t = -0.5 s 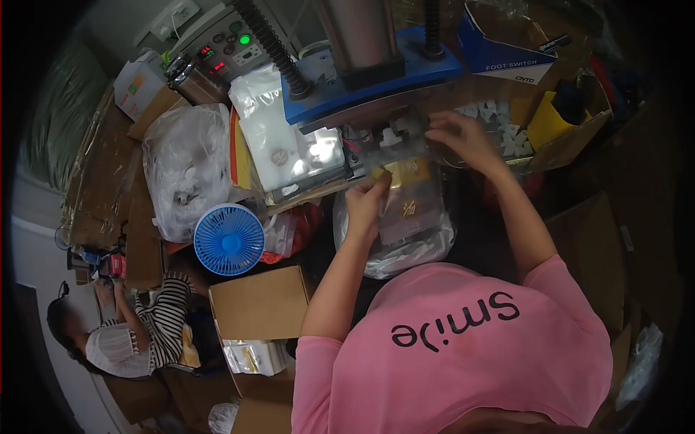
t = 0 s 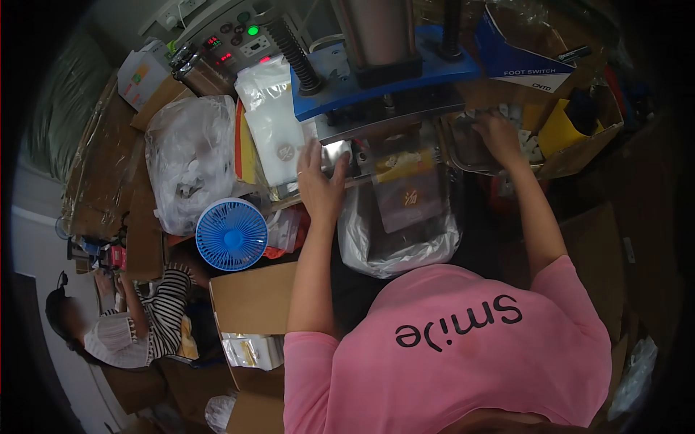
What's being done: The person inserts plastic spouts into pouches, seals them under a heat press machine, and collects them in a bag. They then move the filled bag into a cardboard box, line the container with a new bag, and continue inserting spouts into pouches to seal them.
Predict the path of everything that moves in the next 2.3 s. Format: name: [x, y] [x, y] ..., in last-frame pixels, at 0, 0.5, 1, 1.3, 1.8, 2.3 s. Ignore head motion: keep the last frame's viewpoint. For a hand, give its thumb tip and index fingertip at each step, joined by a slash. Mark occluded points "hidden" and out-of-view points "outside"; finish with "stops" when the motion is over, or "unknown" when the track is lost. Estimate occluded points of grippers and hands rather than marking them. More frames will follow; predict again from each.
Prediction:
translucent pouch with gold label: [285, 132] [378, 178] [412, 186] [411, 182] [409, 180] hidden
translucent pouch with gold label: hidden [286, 130] [286, 130] [286, 130] [304, 152] [408, 203]
white plastic spout: hidden [435, 149] [393, 136] hidden hidden hidden
white plastic spout: hidden hidden hidden hidden [490, 125] [407, 163]
left hand: [346, 160]/[325, 145] [365, 206]/[362, 207] [393, 174]/[395, 181] [385, 161]/[388, 166] [318, 200]/[316, 195] [390, 204]/[391, 205]
right hand: [476, 124]/[481, 118] [440, 154]/[437, 143] [449, 136]/[450, 123] [472, 117]/[476, 102] [487, 131]/[483, 121] [411, 168]/[402, 160]

